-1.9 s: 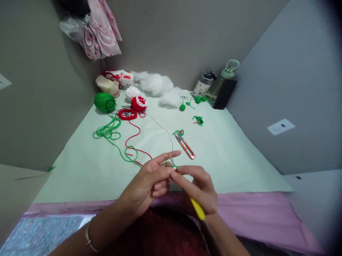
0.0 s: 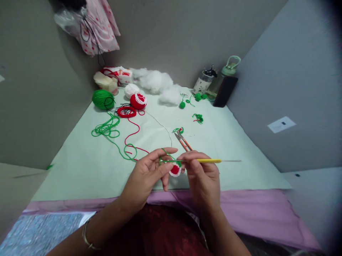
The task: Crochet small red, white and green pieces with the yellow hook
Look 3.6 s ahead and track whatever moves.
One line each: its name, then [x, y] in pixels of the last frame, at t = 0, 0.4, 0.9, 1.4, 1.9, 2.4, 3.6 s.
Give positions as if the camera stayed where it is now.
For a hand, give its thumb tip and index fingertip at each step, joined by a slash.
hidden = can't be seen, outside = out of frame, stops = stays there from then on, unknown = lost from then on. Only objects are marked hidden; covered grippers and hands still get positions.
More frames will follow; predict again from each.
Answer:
yellow-handled crochet hook: [206, 161] [218, 162] [224, 194] [227, 185] [215, 213] [206, 210] [208, 164]
left hand: [176, 162]/[177, 152] [175, 160]/[176, 151] [176, 162]/[174, 150] [173, 159]/[175, 150] [172, 156]/[175, 145] [179, 165]/[184, 151] [182, 162]/[180, 146]
right hand: [191, 160]/[184, 159] [199, 161]/[190, 164] [192, 177]/[184, 173] [195, 174]/[187, 171] [184, 184]/[181, 174] [182, 179]/[176, 174] [189, 160]/[183, 160]

